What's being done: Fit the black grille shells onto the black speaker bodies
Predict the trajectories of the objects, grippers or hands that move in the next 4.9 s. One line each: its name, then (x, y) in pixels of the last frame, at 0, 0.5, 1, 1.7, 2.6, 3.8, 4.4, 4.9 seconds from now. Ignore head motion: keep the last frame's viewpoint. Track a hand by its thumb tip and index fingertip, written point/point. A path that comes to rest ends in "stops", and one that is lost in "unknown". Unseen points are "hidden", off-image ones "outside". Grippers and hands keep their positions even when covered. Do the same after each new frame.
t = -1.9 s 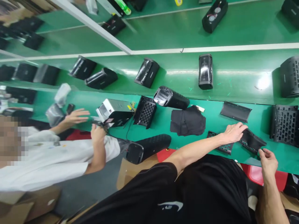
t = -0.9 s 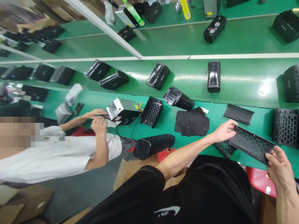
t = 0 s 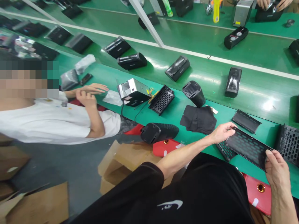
black speaker body: (233, 82) (233, 82) (233, 82) (233, 82) (233, 82) hidden (240, 106) (239, 111)
black grille shell: (249, 147) (246, 143) (242, 139) (236, 129) (224, 116) (189, 107) (218, 111) (226, 127)
black mesh cloth piece: (249, 147) (247, 146) (245, 143) (244, 137) (238, 135) (214, 117) hidden hidden
left hand: (237, 133)/(237, 131) (237, 133)/(237, 130) (235, 132)/(235, 129) (231, 128)/(232, 125) (235, 125)/(236, 126) (203, 104)/(224, 107) (224, 101)/(238, 104) (235, 102)/(252, 106)
right hand: (265, 150)/(270, 155) (264, 147)/(269, 152) (262, 146)/(266, 150) (260, 143)/(260, 145) (253, 131)/(253, 131) unknown

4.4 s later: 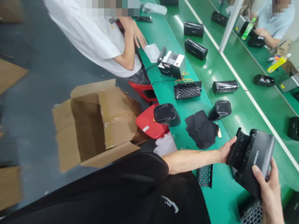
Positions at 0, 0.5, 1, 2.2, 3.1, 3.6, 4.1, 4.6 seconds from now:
black speaker body: (257, 161) (254, 164) hidden (268, 187) (255, 200) (258, 205) (233, 186) (230, 191)
black grille shell: (238, 151) (240, 169) hidden (259, 207) (239, 205) (242, 213) (227, 192) (228, 193)
left hand: (235, 138)/(245, 151) (247, 149)/(256, 163) unknown
right hand: (254, 165)/(270, 159) (245, 166)/(271, 163) (237, 172)/(275, 177) (242, 194)/(278, 191) (243, 220)/(265, 211) (243, 220)/(267, 213) (237, 203)/(239, 195) (233, 208)/(231, 198)

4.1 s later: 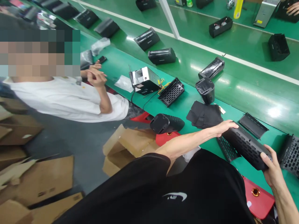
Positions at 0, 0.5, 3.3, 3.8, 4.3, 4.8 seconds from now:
black speaker body: (249, 143) (249, 148) (271, 113) stops
black speaker body: (205, 91) (205, 91) (279, 164) (270, 161) (263, 158) (263, 158)
black grille shell: (246, 150) (248, 152) outside stops
black grille shell: (253, 126) (253, 126) (241, 134) (234, 138) (235, 136) (234, 135)
left hand: (239, 127)/(236, 126) (242, 128)/(239, 129) (245, 125)/(240, 126) (229, 121)/(237, 128) (231, 120)/(244, 129) (229, 120)/(245, 129)
right hand: (262, 153)/(264, 146) (262, 159)/(260, 152) (290, 170)/(268, 150) unknown

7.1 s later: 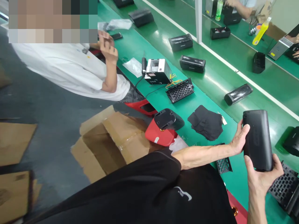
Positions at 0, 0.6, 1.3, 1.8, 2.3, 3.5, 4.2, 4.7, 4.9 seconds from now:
black speaker body: (257, 140) (285, 155) outside outside hidden (255, 160) (265, 126) (280, 133) (280, 133)
black grille shell: (245, 134) (271, 162) (283, 167) (292, 176) hidden (253, 162) (268, 127) (285, 134) (285, 134)
black mesh cloth piece: hidden hidden hidden hidden hidden hidden hidden (208, 123) (203, 120)
left hand: (249, 125)/(246, 119) (253, 134)/(265, 113) (253, 136)/(264, 116) (256, 141)/(265, 119) (249, 142)/(255, 141) (243, 142)/(241, 134) (234, 114)/(233, 113) (201, 124)/(202, 124) (194, 124)/(196, 121)
right hand: (245, 155)/(276, 154) (274, 177)/outside (271, 178)/(295, 166) (278, 182)/outside unknown

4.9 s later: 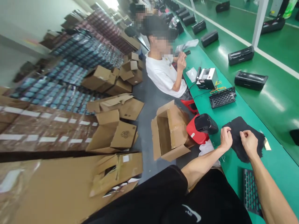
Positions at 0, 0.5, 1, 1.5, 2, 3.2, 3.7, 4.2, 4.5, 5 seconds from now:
black grille shell: (251, 192) (251, 192) (251, 192) (251, 192) (251, 192) (280, 220) (284, 223) (281, 221) (282, 221) (288, 223)
black mesh cloth piece: (239, 132) (241, 129) (279, 143) (277, 200) (251, 195) (274, 214) (276, 216) (274, 215) (274, 215) (281, 218)
left hand: (229, 133)/(232, 131) (234, 130)/(230, 129) (238, 128)/(235, 134) (270, 200)/(288, 188) (264, 186)/(261, 185) (274, 194)/(270, 180) (280, 191)/(272, 182) (281, 195)/(274, 183) (280, 192)/(274, 183) (274, 194)/(278, 184)
right hand: (241, 131)/(242, 136) (242, 127)/(243, 129) (289, 145)/(288, 151) (290, 198)/(286, 197) (256, 204)/(253, 201) outside outside outside outside outside

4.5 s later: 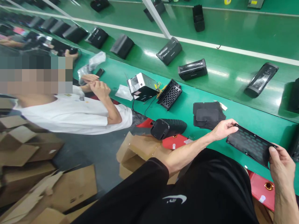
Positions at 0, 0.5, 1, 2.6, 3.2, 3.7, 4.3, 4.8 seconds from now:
black grille shell: (249, 146) (252, 144) (253, 143) (250, 140) (249, 136) (251, 138) (252, 139) (253, 140)
black mesh cloth piece: (249, 146) (252, 144) (253, 143) (250, 141) (249, 136) (252, 138) stops
left hand: (241, 130)/(238, 128) (238, 135)/(240, 126) (236, 137)/(240, 125) (235, 133)/(241, 122) (237, 131)/(241, 121) (239, 135)/(245, 124) (238, 133)/(242, 122) (238, 132)/(242, 122)
right hand: (269, 148)/(270, 147) (269, 148)/(272, 144) (268, 149)/(273, 147) (266, 148)/(272, 141) (259, 146)/(284, 136) (250, 147)/(278, 135) (267, 144)/(271, 143) (268, 145)/(271, 147)

